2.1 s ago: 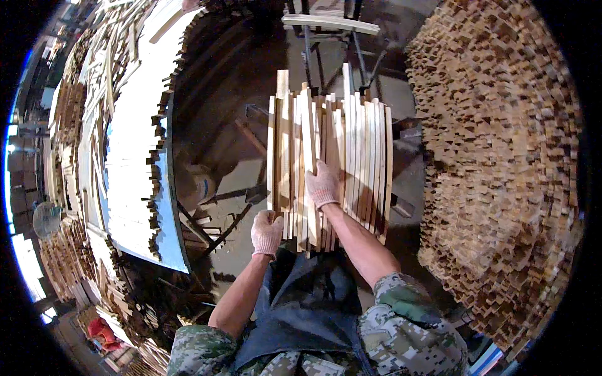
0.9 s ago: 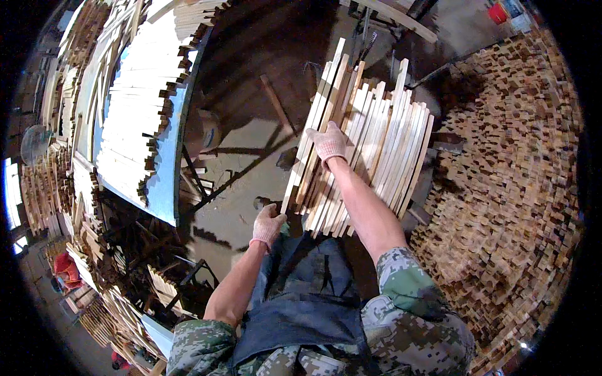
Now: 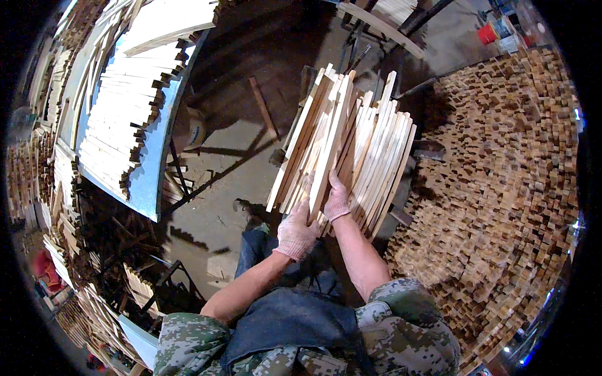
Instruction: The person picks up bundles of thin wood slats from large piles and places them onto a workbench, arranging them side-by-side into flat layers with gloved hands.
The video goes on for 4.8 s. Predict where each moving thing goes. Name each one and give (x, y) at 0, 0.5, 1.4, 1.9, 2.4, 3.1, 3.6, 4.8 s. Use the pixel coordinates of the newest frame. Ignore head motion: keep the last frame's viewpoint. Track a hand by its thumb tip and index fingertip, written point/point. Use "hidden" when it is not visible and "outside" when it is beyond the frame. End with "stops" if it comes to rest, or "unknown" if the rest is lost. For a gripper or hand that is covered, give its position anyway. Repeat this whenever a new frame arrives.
long pale wood slat: (329, 146) (329, 156) (331, 162) (333, 164) (341, 162) (341, 169) (337, 167) (322, 145)
long pale wood slat: hidden hidden hidden hidden (328, 158) (321, 160) (316, 158) hidden
left hand: (316, 220)/(306, 196) (307, 229)/(300, 201) (310, 236)/(295, 218) (301, 234)/(300, 219) (320, 219)/(314, 193) (299, 205)/(314, 206) (292, 202)/(307, 204) (271, 220)/(270, 211)
right hand: (335, 169)/(317, 168) (328, 174)/(320, 168) (337, 167)/(329, 164) (344, 160)/(333, 157) (331, 159)/(344, 152) (344, 166)/(341, 160) (340, 167)/(341, 160) (314, 150)/(328, 141)

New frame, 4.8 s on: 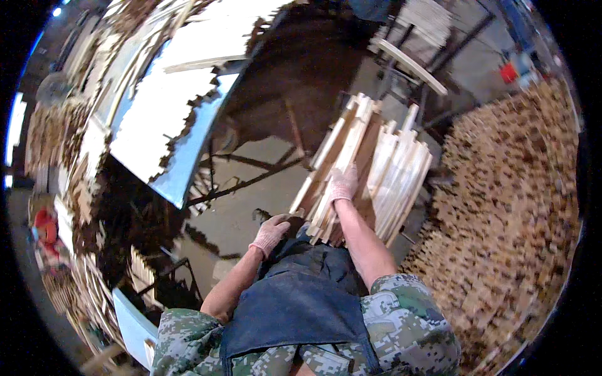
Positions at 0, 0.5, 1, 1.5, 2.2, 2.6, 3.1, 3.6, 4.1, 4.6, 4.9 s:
flat batch of knotty wood slats: hidden outside outside outside outside outside outside (193, 375) outside outside outside
left hand: (289, 224)/(289, 217) (250, 270)/(250, 269) (228, 248)/(233, 249) (216, 279)/(219, 276) (242, 303)/(247, 300) (264, 321)/(269, 316) outside outside outside outside outside
right hand: (335, 168)/(349, 162) (329, 178)/(338, 174) (316, 222)/(317, 222) (279, 209)/(282, 209) (130, 259)/(132, 256) (133, 326)/(134, 324) (148, 350)/(147, 340) (145, 340)/(147, 333) (153, 344)/(155, 337) outside outside

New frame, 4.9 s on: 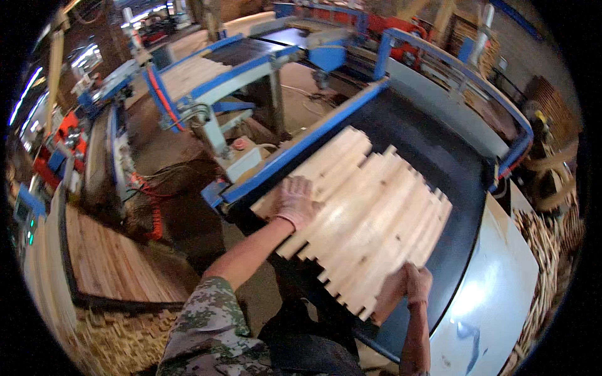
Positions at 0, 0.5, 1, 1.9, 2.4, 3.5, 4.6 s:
flat batch of knotty wood slats: (357, 218) (357, 210) (373, 221) (400, 237) stops
left hand: (322, 202)/(308, 179) (303, 188)/(299, 170) (332, 203)/(335, 190) outside outside unknown
right hand: (410, 263)/(410, 273) (395, 252)/(393, 264) (349, 309)/(362, 294) outside outside outside unknown

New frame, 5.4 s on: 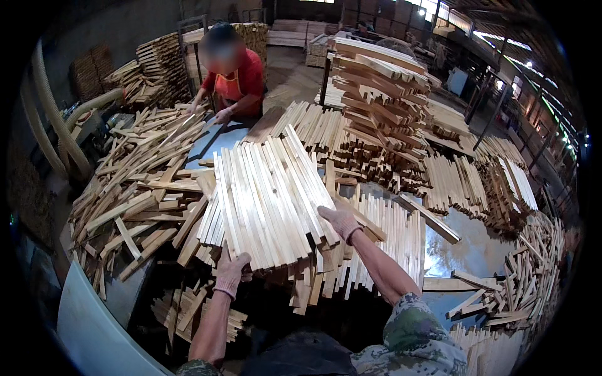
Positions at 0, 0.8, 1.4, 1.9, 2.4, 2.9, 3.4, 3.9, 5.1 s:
flat batch of pale wood slats: (271, 199) (268, 246) (263, 251) (188, 305) outside hidden hidden hidden hidden
left hand: (249, 257)/(232, 240) (228, 260)/(235, 262) (244, 277)/(252, 278) (202, 335)/(205, 330) outside unknown
right hand: (320, 210)/(328, 201) (323, 239)/(325, 245) (328, 249)/(327, 239) (268, 277)/(263, 264) (172, 373)/(169, 366) outside outside unknown

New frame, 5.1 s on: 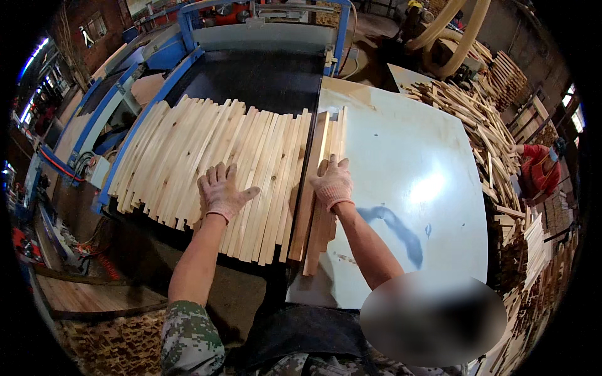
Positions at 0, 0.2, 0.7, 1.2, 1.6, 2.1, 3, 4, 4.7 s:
small bunch of wood slats: (325, 193) (326, 194) (347, 192) (346, 200) (339, 201) (346, 198) (347, 176) stops
narrow wood slat: (309, 186) (306, 190) (306, 190) (306, 184) (322, 196) (337, 198) hidden hidden hidden
wide tan wood slat: hidden hidden hidden (380, 175) (390, 184) (393, 196) (329, 156) stops
wide yellowish wood slat: hidden hidden hidden hidden hidden hidden hidden (233, 159) (238, 181)
left hand: (256, 191)/(231, 165) (256, 192)/(229, 166) (269, 194)/(257, 172) (312, 197)/(301, 179) (322, 191)/(310, 184) (339, 198)/(325, 192) (263, 219)/(248, 191) (231, 203)/(236, 192) (226, 221)/(238, 209)
right hand: (314, 176)/(334, 157) (318, 184)/(336, 161) (337, 186)/(352, 163) (360, 189)/(371, 178) (365, 192)/(367, 183) (376, 212)/(380, 198) (282, 118)/(283, 108) (306, 171)/(320, 165) (336, 191)/(352, 174)

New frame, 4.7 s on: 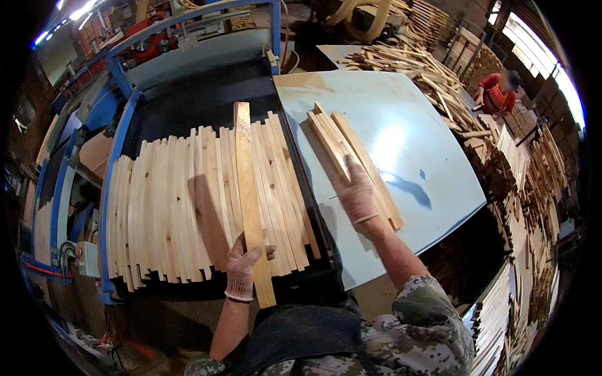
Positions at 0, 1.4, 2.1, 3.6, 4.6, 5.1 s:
small bunch of wood slats: (339, 160) (339, 160) (339, 160) (343, 164) (351, 183) (351, 183)
wide tan wood slat: (369, 171) (406, 192) stops
wide yellowish wood slat: (250, 202) (398, 189) (397, 190) (400, 197) stops
left hand: (258, 246)/(258, 230) (409, 207)/(406, 203) (409, 222)/(394, 226) (102, 267)/(97, 263) (94, 262)/(85, 257) (138, 264)/(143, 250)
right hand: (339, 175)/(348, 154) (410, 203)/(403, 192) (406, 204)/(405, 196) (355, 204)/(354, 183) (311, 191)/(315, 179) (329, 231)/(341, 211)

